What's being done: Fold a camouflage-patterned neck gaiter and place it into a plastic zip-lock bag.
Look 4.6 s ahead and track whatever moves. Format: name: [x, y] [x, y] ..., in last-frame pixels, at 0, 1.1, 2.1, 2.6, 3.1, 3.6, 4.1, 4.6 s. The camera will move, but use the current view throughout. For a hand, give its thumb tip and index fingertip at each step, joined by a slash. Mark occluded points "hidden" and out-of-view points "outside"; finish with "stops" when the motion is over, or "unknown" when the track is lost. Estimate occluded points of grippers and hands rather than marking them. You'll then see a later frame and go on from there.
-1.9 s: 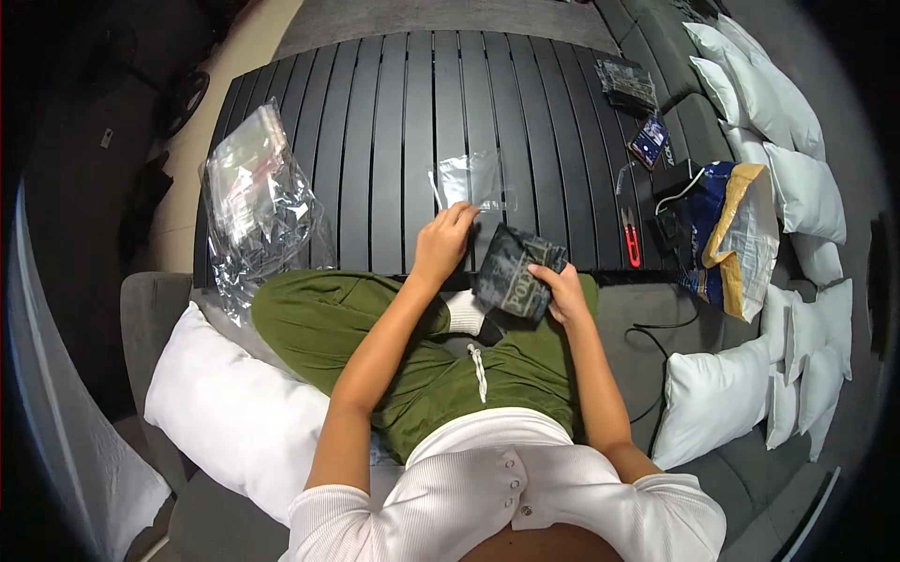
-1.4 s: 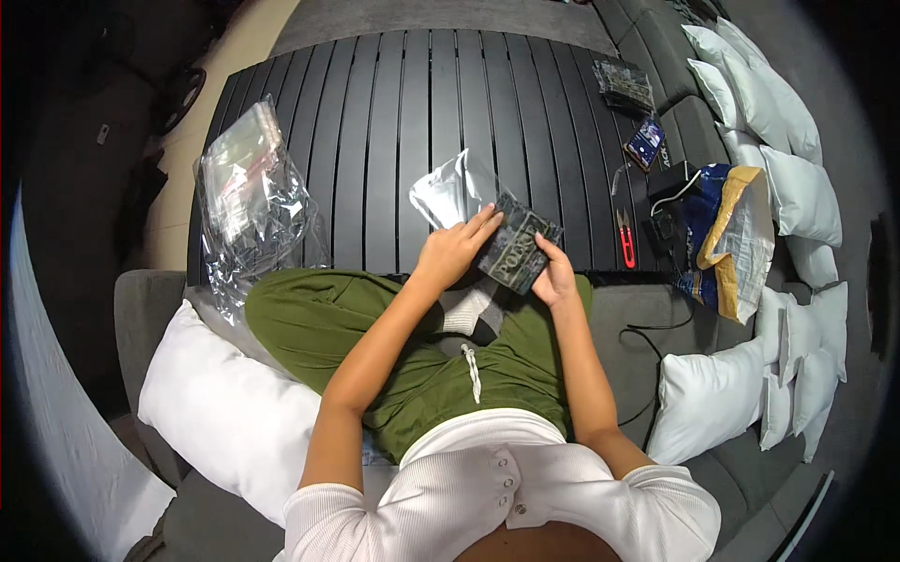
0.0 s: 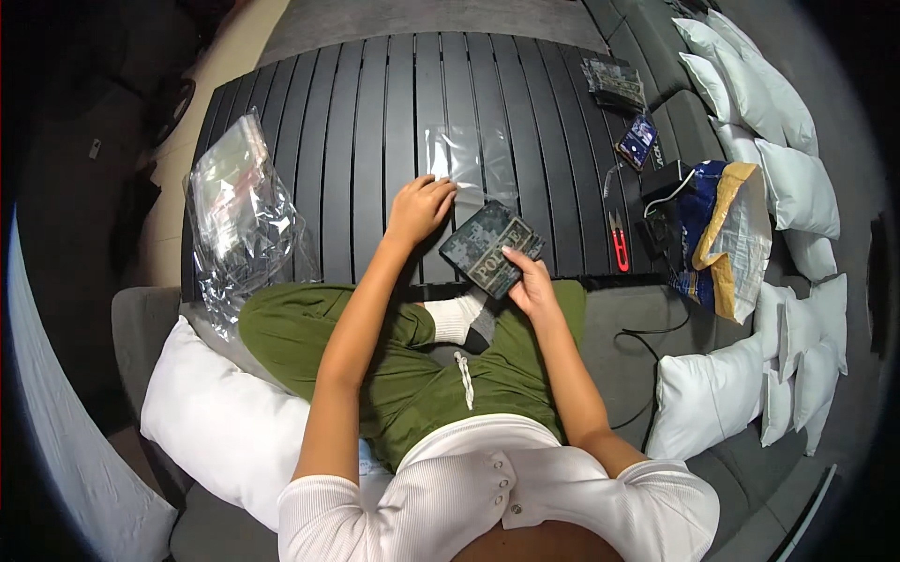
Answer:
folded camouflage neck gaiter: [492, 249] [508, 268] [504, 244] [512, 242] [513, 239] [508, 246] [501, 244] [474, 256]
small clear plastic bag: [470, 166] [463, 194] [447, 201] [448, 206] [448, 210] [457, 215] [472, 222] [437, 226]
left hand: [453, 195]/[452, 186] [451, 217]/[447, 206] [455, 231]/[461, 218] [459, 239]/[463, 224] [475, 255]/[479, 233] [482, 262]/[489, 240] [468, 274]/[462, 240] [426, 245]/[433, 224]
right hand: [510, 247]/[503, 236] [527, 267]/[515, 250] [533, 240]/[510, 228] [536, 234]/[517, 224] [529, 232]/[513, 224] [527, 245]/[508, 228] [520, 256]/[500, 233] [498, 272]/[478, 249]

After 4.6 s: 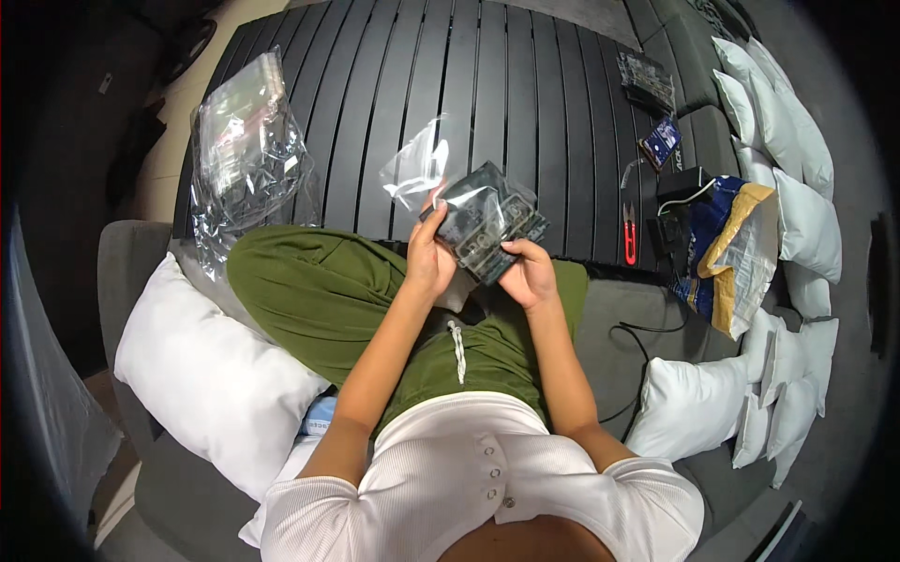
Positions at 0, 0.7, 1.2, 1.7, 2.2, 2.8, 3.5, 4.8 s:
folded camouflage neck gaiter: [487, 222] [480, 226] [470, 216] [472, 219] [471, 221] [489, 262] [492, 269] [475, 275]
small clear plastic bag: [453, 185] [466, 212] [466, 212] [473, 221] [472, 224] [489, 259] [494, 258] [476, 268]
left hand: [440, 202]/[449, 183] [441, 211]/[460, 203] [446, 212]/[459, 206] [458, 222]/[469, 211] [454, 227]/[470, 215] [444, 236]/[490, 246] [466, 238]/[479, 219] [455, 248]/[455, 245]
right hand: [508, 242]/[490, 216] [494, 243]/[488, 222] [489, 235]/[488, 210] [490, 232]/[487, 209] [498, 246]/[491, 226] [536, 268]/[524, 239] [552, 236]/[531, 229] [498, 246]/[491, 236]

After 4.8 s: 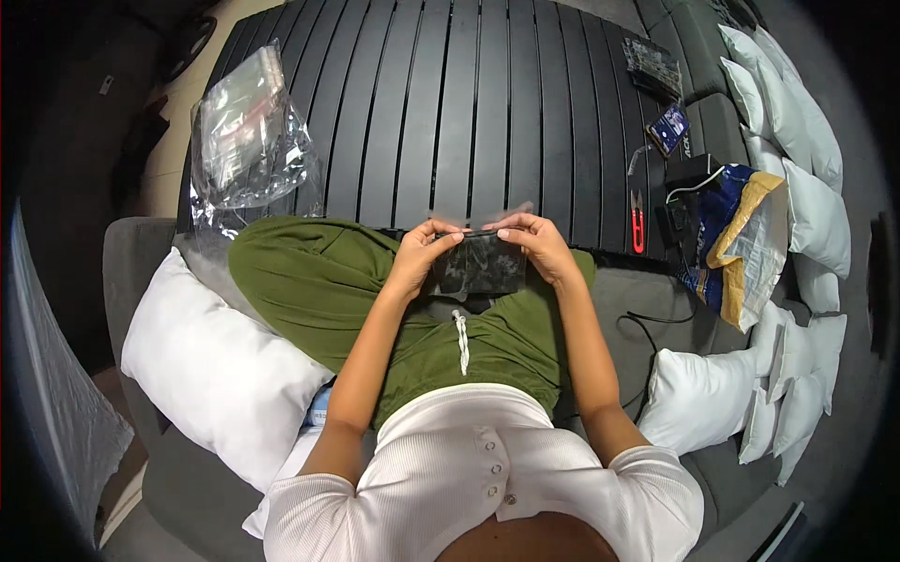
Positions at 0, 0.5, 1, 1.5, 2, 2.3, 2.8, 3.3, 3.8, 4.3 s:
folded camouflage neck gaiter: [477, 263] [475, 269] [472, 258] [461, 264] [457, 267] [460, 270] [460, 269] [464, 274] [464, 267] [465, 260]
small clear plastic bag: [478, 256] [476, 261] [472, 252] [460, 259] [456, 261] [459, 264] [459, 264] [463, 268] [465, 262] [468, 253]
thin clear adhesive backing strip: hidden hidden hidden hidden hidden hidden hidden hidden [464, 220] [519, 197]
left hand: [457, 236]/[456, 233] [451, 226]/[457, 217] [435, 213]/[451, 210] [443, 220]/[452, 211] [435, 224]/[447, 220] [443, 230]/[448, 226] [441, 228]/[449, 224] [451, 237]/[452, 229] [452, 230]/[461, 226] [436, 218]/[452, 216]
right hand: [500, 233]/[494, 223] [500, 229]/[494, 232] [519, 207]/[521, 195] [464, 218]/[460, 206] [453, 219]/[451, 210] [450, 222]/[452, 218] [456, 220]/[458, 217] [455, 225]/[461, 219] [472, 210]/[468, 209] [558, 179]/[551, 176]

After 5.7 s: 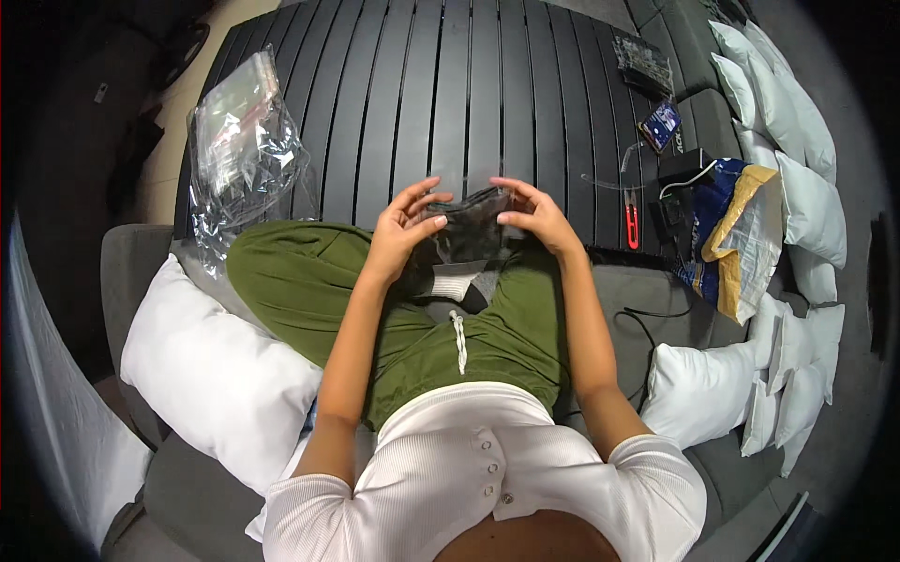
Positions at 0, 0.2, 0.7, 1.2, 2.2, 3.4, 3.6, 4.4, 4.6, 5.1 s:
folded camouflage neck gaiter: [467, 228] [465, 209] [451, 200] [451, 200] [455, 175] [510, 213] [505, 208] [486, 214] stops
small clear plastic bag: [467, 221] [465, 200] [453, 189] [453, 189] [456, 171] [510, 207] [510, 199] [486, 208] [483, 209] [479, 210]
left hand: [443, 221]/[436, 181] [443, 179]/[441, 159] [454, 191]/[451, 163] [451, 193]/[447, 162] [404, 151]/[409, 151] [477, 193]/[482, 185] [493, 195]/[498, 186] [458, 174]/[461, 170] [454, 174]/[457, 173] [447, 171]/[442, 174]
right hand: [501, 221]/[498, 178] [503, 188]/[499, 182] [462, 197]/[462, 163] [461, 201]/[465, 167] [518, 155]/[519, 137] [563, 168]/[552, 160] [557, 194]/[543, 176] [522, 180]/[512, 175] stops

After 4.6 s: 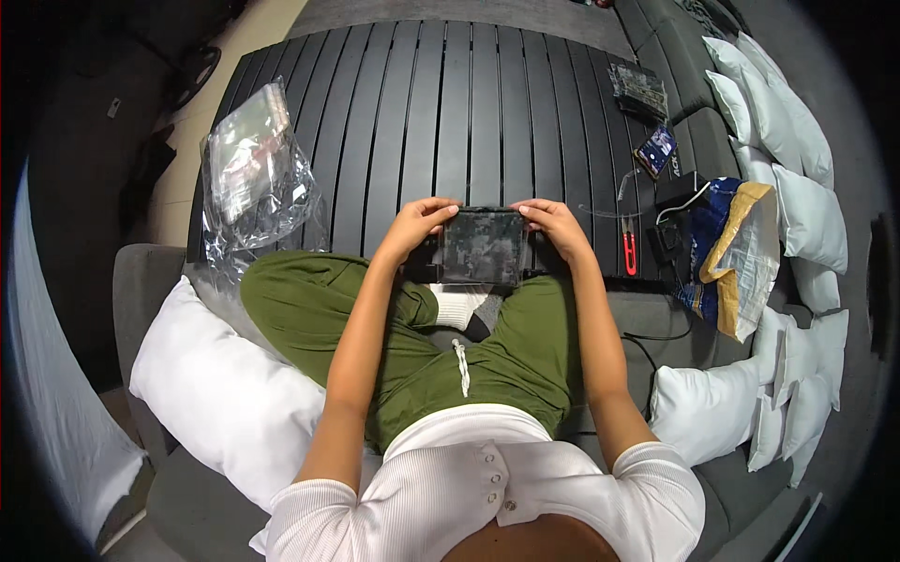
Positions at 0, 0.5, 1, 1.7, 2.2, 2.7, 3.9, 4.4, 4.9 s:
left hand: [455, 208]/[458, 207] [450, 205]/[444, 208] [445, 193]/[446, 197] [440, 186]/[442, 190] [440, 190]/[441, 193] [439, 198]/[438, 197] [439, 201]/[440, 197] [438, 194]/[441, 191] [439, 200]/[440, 198]
right hand: [520, 208]/[512, 206] [518, 206]/[515, 203] [522, 195]/[518, 197] [524, 193]/[520, 193] [522, 196]/[518, 193] [524, 202]/[520, 198] [526, 205]/[522, 201] [529, 197]/[525, 191] [530, 205]/[525, 199]

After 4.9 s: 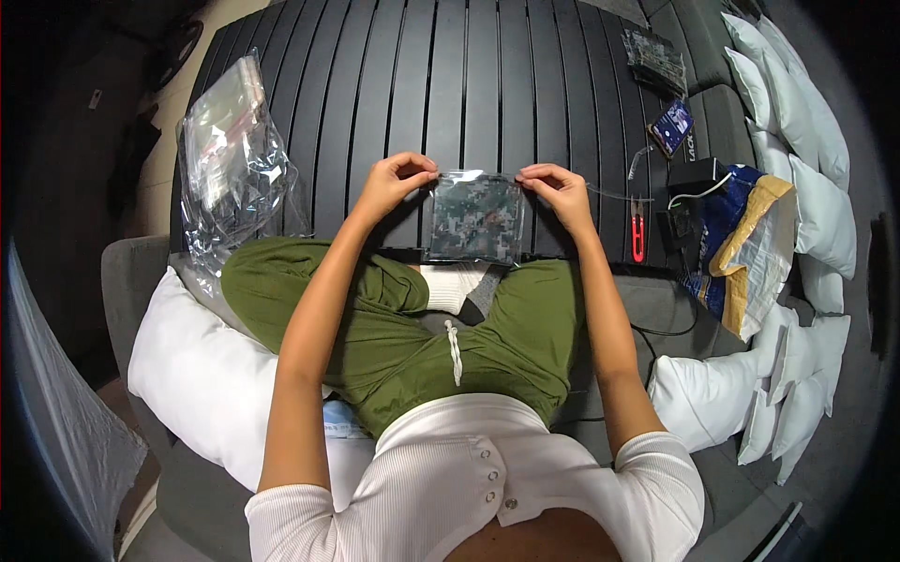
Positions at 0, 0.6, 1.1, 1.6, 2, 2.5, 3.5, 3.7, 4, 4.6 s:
folded camouflage neck gaiter: [474, 219] [475, 219] [472, 218] [471, 219] [471, 219] [474, 216] [455, 172] [457, 171] [469, 197] [463, 196]
small clear plastic bag: [474, 218] [475, 219] [472, 218] [471, 219] [471, 219] [474, 216] [455, 172] [457, 171] [469, 197] [463, 196]
left hand: [429, 175]/[431, 173] [426, 187]/[428, 182] [426, 189]/[428, 186] [401, 179]/[412, 173] [441, 187]/[459, 173] [431, 181]/[425, 173] [389, 205]/[396, 200] [423, 196]/[407, 178] [425, 213]/[406, 189] [458, 185]/[451, 156]
right hand: [531, 180]/[526, 174] [533, 191]/[525, 184] [531, 196]/[525, 187] [559, 201]/[549, 190] [519, 190]/[509, 173] [524, 185]/[529, 171] [538, 215]/[534, 203] [516, 170]/[520, 162] [520, 219]/[529, 198] [470, 186]/[476, 155]

